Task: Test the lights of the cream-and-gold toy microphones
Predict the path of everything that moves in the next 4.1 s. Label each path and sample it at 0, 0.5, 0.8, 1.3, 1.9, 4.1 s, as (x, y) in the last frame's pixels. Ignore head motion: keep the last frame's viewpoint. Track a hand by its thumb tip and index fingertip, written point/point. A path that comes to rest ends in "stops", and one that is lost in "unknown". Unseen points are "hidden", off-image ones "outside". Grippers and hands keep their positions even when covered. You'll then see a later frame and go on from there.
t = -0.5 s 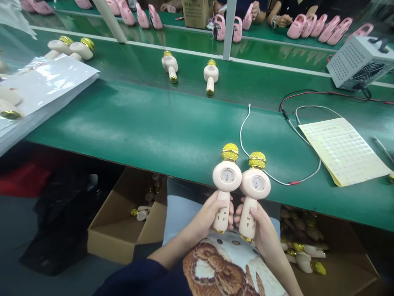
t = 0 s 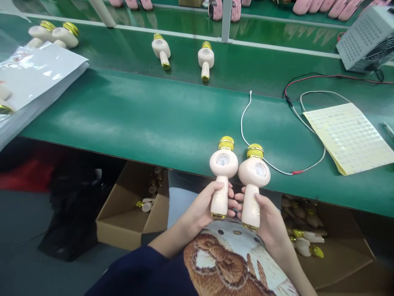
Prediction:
cream-and-gold toy microphone: (223, 166) (229, 160) (229, 161) (235, 174) (231, 163) (250, 142)
cream-and-gold toy microphone: (254, 175) (262, 170) (265, 170) (276, 185) (268, 171) (343, 165)
left hand: (226, 183)/(231, 186) (232, 169)/(241, 179) (230, 177)/(241, 184) (209, 201)/(231, 214) (235, 172)/(258, 178) (251, 163)/(235, 151)
right hand: (254, 192)/(243, 189) (267, 180)/(252, 179) (273, 188)/(256, 185) (291, 226)/(262, 221) (280, 189)/(269, 189) (315, 183)/(324, 179)

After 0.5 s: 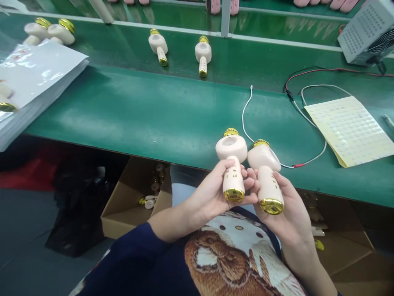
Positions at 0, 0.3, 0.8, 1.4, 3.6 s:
cream-and-gold toy microphone: (231, 153) (232, 153) (237, 165) (233, 155) (252, 135)
cream-and-gold toy microphone: (264, 161) (267, 162) (278, 176) (270, 162) (343, 156)
left hand: (234, 162)/(243, 170) (233, 168)/(243, 175) (213, 191)/(234, 204) (238, 164)/(260, 169) (253, 155)/(237, 145)
right hand: (269, 171)/(254, 170) (275, 178)/(258, 176) (292, 212)/(264, 210) (282, 179)/(270, 179) (316, 173)/(324, 171)

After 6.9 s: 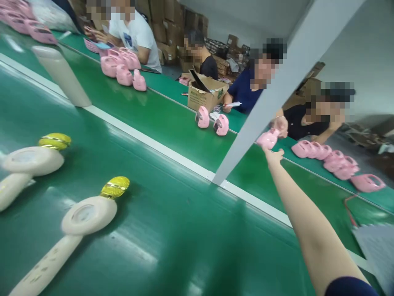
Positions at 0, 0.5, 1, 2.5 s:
pink toy speaker with handle: (268, 139) (279, 163) (309, 245) outside
right hand: (265, 147)/(273, 147) (271, 170)/(280, 166) (296, 271)/(331, 247) outside

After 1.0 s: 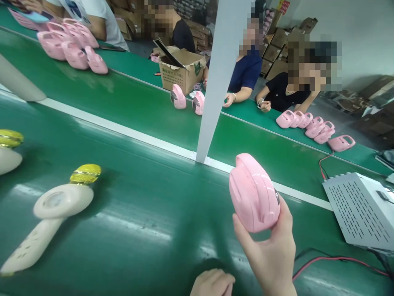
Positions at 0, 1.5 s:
pink toy speaker with handle: (254, 194) (219, 255)
right hand: (239, 215)/(272, 192) (225, 260)/(218, 250)

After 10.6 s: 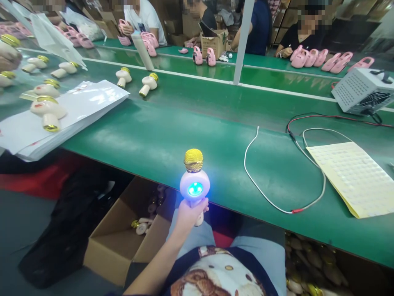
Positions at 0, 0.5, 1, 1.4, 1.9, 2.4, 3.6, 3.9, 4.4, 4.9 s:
cream-and-gold toy microphone: (195, 187) (191, 183) (213, 192) (228, 200) (229, 201) (229, 202) (229, 201) (227, 199) (227, 201) (230, 199)
cream-and-gold toy microphone: hidden hidden (286, 210) (256, 203) (255, 209) (255, 209) (256, 214) (255, 211) (255, 211) (258, 209)
left hand: (210, 199)/(205, 201) (205, 197)/(201, 199) (215, 215)/(221, 213) (227, 225)/(233, 222) (226, 222)/(232, 220) (229, 228)/(232, 223) (229, 248)/(229, 226) (227, 236)/(226, 231) (224, 227)/(223, 226) (220, 212)/(228, 228)

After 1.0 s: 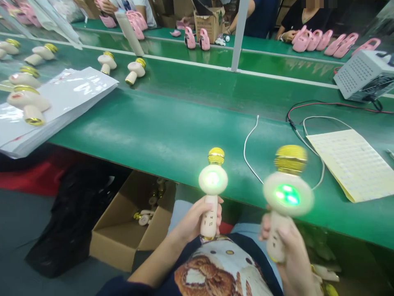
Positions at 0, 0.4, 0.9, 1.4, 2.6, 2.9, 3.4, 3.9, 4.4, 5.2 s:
cream-and-gold toy microphone: (212, 183) (227, 190) (229, 191) (229, 192) (229, 191) (227, 189) (226, 191) (229, 190) (234, 181) (201, 161)
cream-and-gold toy microphone: (288, 197) (256, 192) (255, 197) (255, 198) (256, 203) (255, 200) (255, 200) (258, 198) (265, 190) (228, 163)
left hand: (215, 205)/(221, 203) (227, 214)/(234, 211) (226, 211)/(232, 209) (230, 217)/(232, 212) (229, 236)/(229, 215) (227, 225)/(227, 219) (225, 216)/(224, 215) (220, 202)/(228, 217) (234, 181)/(249, 201) (212, 180)/(210, 175)
right hand: (277, 229)/(267, 224) (254, 213)/(244, 208) (250, 217)/(241, 217) (250, 219)/(244, 221) (244, 240)/(243, 214) (248, 232)/(243, 218) (250, 222)/(244, 216) (260, 217)/(247, 217) (276, 195)/(253, 196) (256, 116)/(259, 120)

